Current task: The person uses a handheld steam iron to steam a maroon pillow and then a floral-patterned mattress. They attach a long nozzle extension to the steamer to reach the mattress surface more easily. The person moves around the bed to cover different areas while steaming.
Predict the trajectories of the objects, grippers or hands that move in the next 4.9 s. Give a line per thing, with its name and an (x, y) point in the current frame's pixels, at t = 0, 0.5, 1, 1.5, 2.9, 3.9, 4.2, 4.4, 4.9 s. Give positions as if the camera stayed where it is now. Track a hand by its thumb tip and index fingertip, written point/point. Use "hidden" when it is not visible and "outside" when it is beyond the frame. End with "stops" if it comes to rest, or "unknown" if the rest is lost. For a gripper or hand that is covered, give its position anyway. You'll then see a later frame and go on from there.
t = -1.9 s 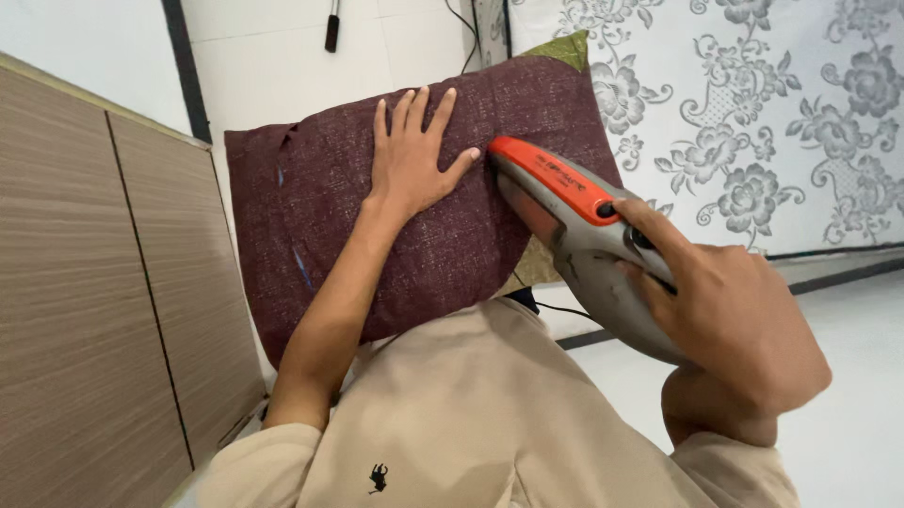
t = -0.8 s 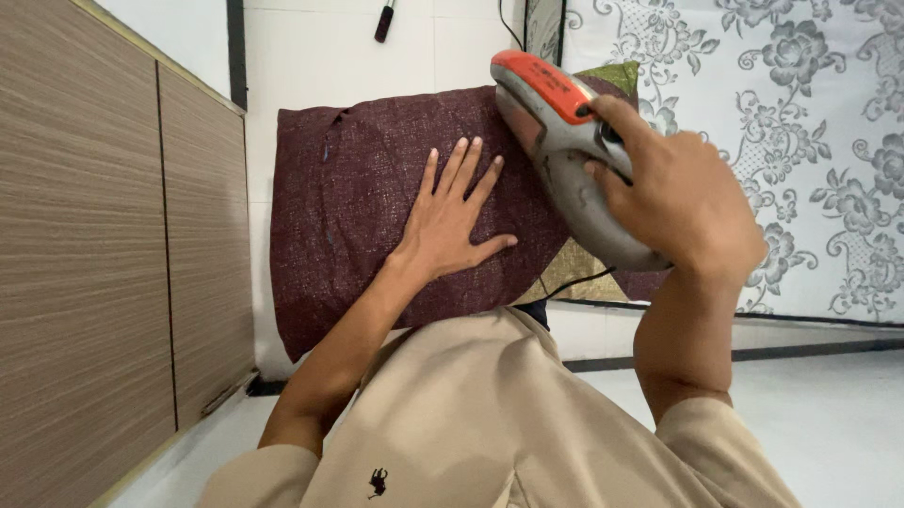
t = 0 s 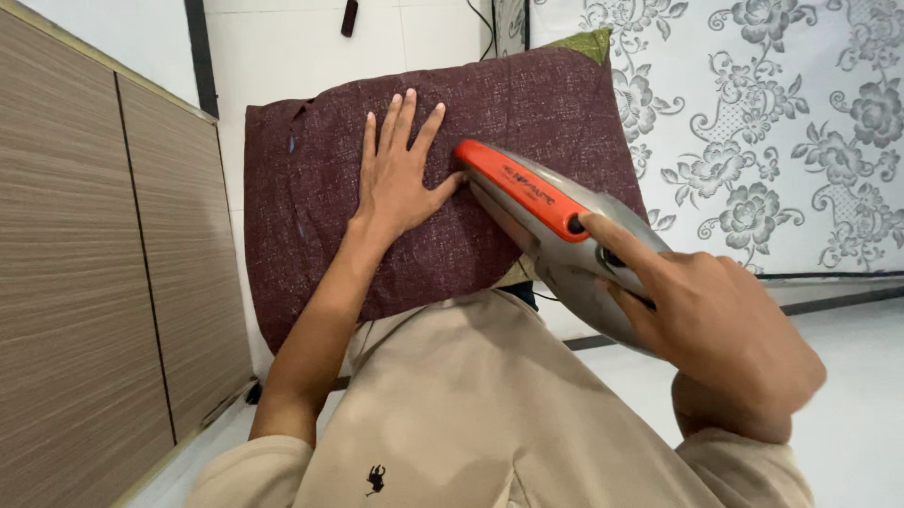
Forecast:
gray and orange handheld steamer: (565, 240) (601, 308) (564, 266) (505, 202) (504, 181) (592, 298) (591, 305) (576, 296) (508, 234)
left hand: (462, 180)/(440, 104) (455, 171)/(428, 94) (431, 164)/(398, 97) (421, 177)/(378, 109) (412, 172)/(381, 119) (418, 191)/(402, 135) (417, 188)/(396, 126) (420, 195)/(394, 132) (392, 196)/(363, 143)
right hand: (595, 290)/(592, 210) (661, 365)/(633, 281) (607, 305)/(601, 232) (554, 233)/(534, 163) (541, 220)/(525, 148) (664, 374)/(624, 288) (664, 368)/(627, 290) (649, 349)/(617, 272) (571, 275)/(537, 199)

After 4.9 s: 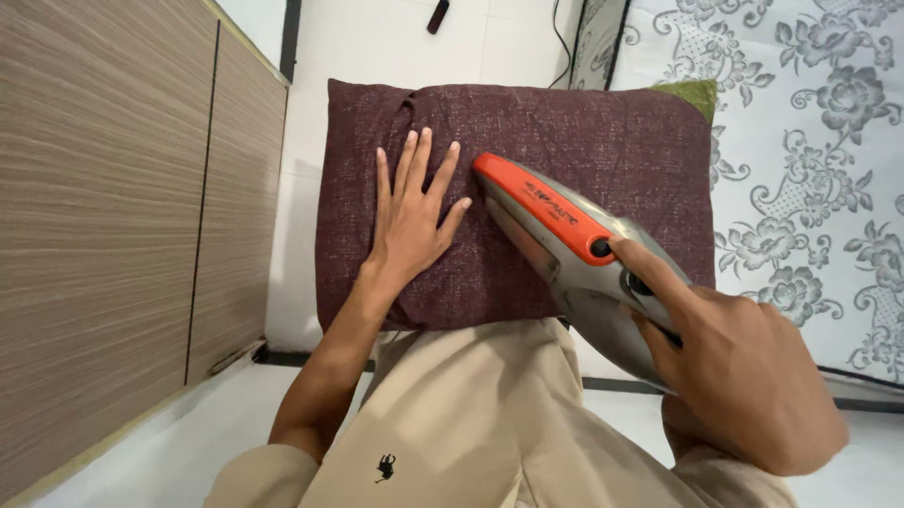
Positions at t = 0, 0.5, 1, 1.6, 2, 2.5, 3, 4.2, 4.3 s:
maroon pillow: (514, 206) (508, 203) (508, 201) (516, 205) (513, 209) (516, 204) (509, 197) (544, 197) (540, 197)
gray and orange handheld steamer: (586, 268) (536, 218) (515, 174) (601, 253) (639, 327) (579, 276) (551, 234) (523, 157) (507, 142)
left hand: (465, 202)/(453, 146) (458, 207)/(429, 144) (441, 208)/(428, 170) (455, 195)/(450, 153) (442, 172)/(390, 108) (426, 171)/(382, 115) (422, 175)/(362, 124) (440, 200)/(401, 147) (434, 205)/(402, 155)
right hand: (642, 323)/(626, 242) (576, 257)/(573, 189) (555, 190)/(538, 126) (656, 306)/(641, 239) (707, 389)/(673, 309) (646, 338)/(613, 261) (607, 283)/(587, 215) (565, 171)/(544, 102) (548, 155)/(525, 89)

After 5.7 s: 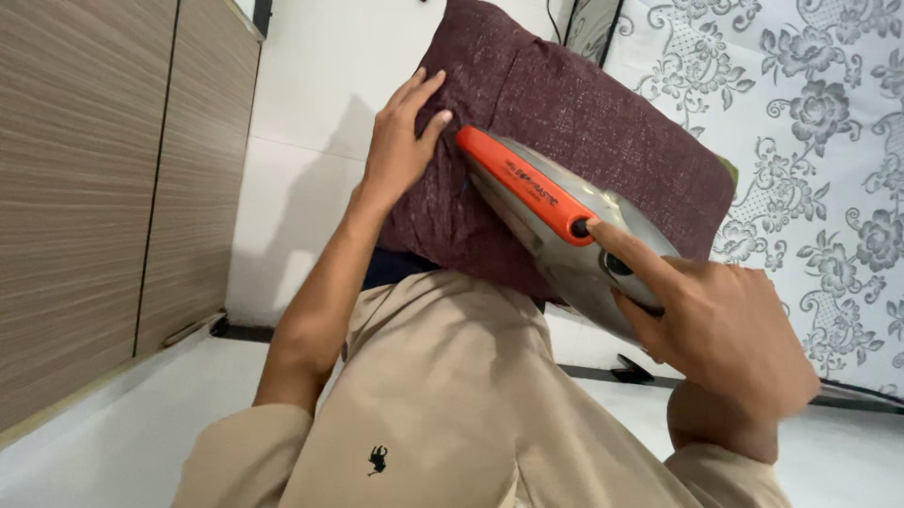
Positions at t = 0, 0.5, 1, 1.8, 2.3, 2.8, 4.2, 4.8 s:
maroon pillow: (554, 162) (558, 170) (543, 158) (527, 164) (559, 169) (566, 177) (562, 168) (574, 172)
gray and orange handheld steamer: (568, 237) (558, 260) (507, 232) (498, 222) (596, 270) (655, 296) (605, 204) (584, 173)
left hand: (448, 115)/(442, 73) (425, 125)/(422, 86) (375, 152)/(374, 119) (390, 160)/(391, 114) (508, 178)/(514, 136) (552, 166)/(553, 97) (488, 103)/(468, 129) (480, 155)/(460, 186)
right hand: (609, 295)/(598, 223) (614, 315)/(594, 248) (556, 283)/(521, 217) (552, 274)/(521, 214) (649, 324)/(628, 256) (713, 371)/(712, 301) (639, 267)/(649, 195) (622, 238)/(640, 167)

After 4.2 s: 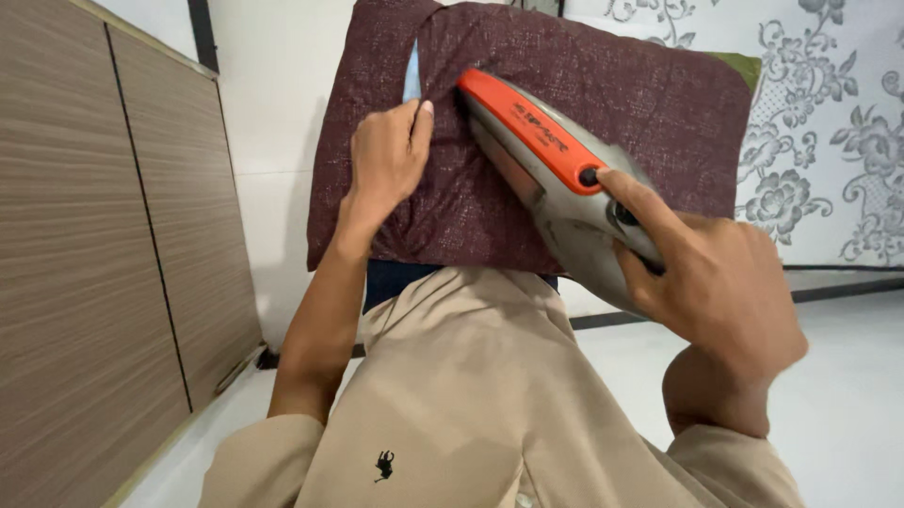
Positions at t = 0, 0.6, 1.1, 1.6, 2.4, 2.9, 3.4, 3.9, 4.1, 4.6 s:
gray and orange handheld steamer: (568, 190) (535, 166) (502, 135) (565, 179) (648, 270) (657, 296) (660, 290) (639, 238) (638, 200) (604, 115)
left hand: (429, 103)/(418, 134) (429, 168)/(421, 202) (412, 163)/(398, 184) (407, 128)/(388, 85) (506, 118)/(492, 57) (476, 80)/(473, 34) (546, 148)/(533, 64) (528, 162)/(502, 59) (534, 165)/(502, 65) (535, 160)/(497, 65)
right hand: (619, 247)/(611, 172) (593, 223)/(592, 147) (554, 182)/(533, 102) (618, 230)/(614, 152) (709, 329)/(701, 254) (715, 362)/(710, 281) (709, 344)/(717, 266) (687, 292)/(696, 214) (682, 248)/(697, 168) (641, 151)/(655, 76)

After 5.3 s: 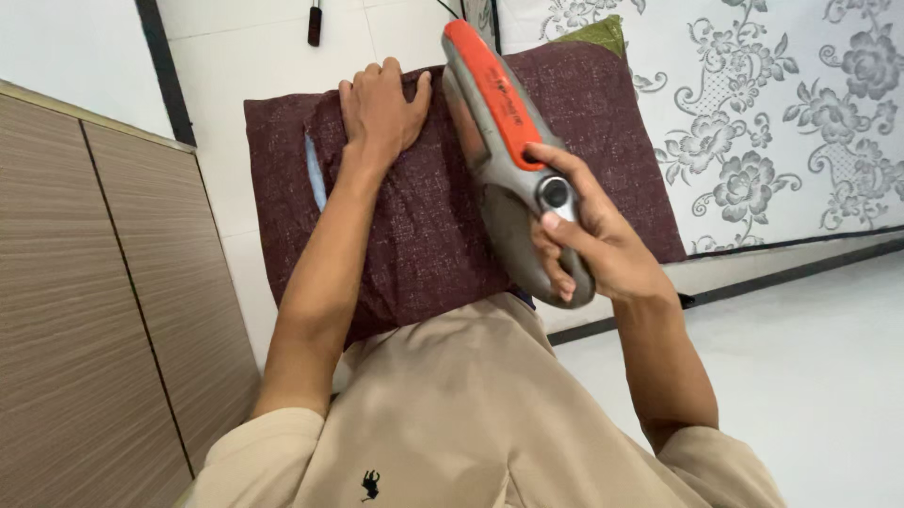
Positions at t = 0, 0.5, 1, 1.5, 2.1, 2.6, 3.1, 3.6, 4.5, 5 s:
maroon pillow: (455, 183) (432, 163) (425, 167) (432, 174) (423, 181) (420, 176) (420, 177) (423, 178) (330, 177) (337, 172)
gray and orange handheld steamer: (516, 167) (534, 201) (576, 235) (612, 263) (591, 220) (578, 156) (568, 120) (572, 130) (555, 197) (586, 233)
left hand: (426, 75)/(395, 81) (377, 33)/(349, 59) (486, 50)/(445, 20) (476, 79)/(438, 38) (477, 142)/(443, 64) (503, 165)/(485, 80) (497, 183)/(487, 119) (456, 158)/(432, 165) (396, 154)/(374, 137) (477, 96)/(451, 33)
right hand: (545, 219)/(534, 151) (577, 249)/(559, 191) (601, 289)/(603, 232) (638, 300)/(656, 241) (621, 259)/(646, 210) (605, 190)/(624, 140) (586, 142)/(608, 88) (584, 166)/(608, 108) (575, 232)/(588, 174) (608, 266)/(622, 211)

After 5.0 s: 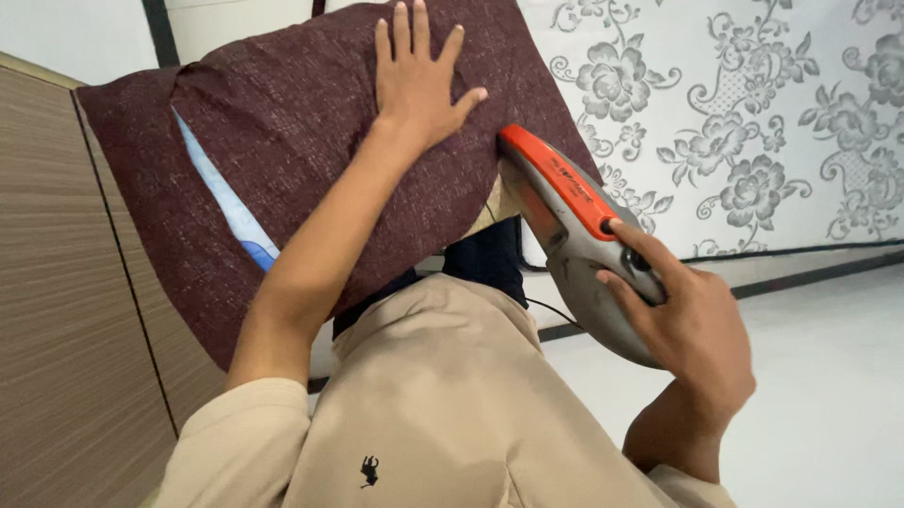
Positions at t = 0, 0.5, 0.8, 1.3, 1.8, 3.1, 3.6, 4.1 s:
maroon pillow: (332, 162) (333, 167) (333, 169) (332, 172) (326, 174) (325, 171) (311, 171) (328, 171)
gray and orange handheld steamer: (582, 243) (597, 270) (590, 264) (573, 209) (566, 166) (585, 180) (607, 241) (615, 278)
right hand: (602, 278)/(621, 222) (615, 311)/(625, 251) (608, 300)/(639, 244) (587, 257)/(619, 212) (589, 216)/(616, 173) (603, 212)/(628, 163) (627, 268)/(647, 217) (637, 313)/(649, 255)

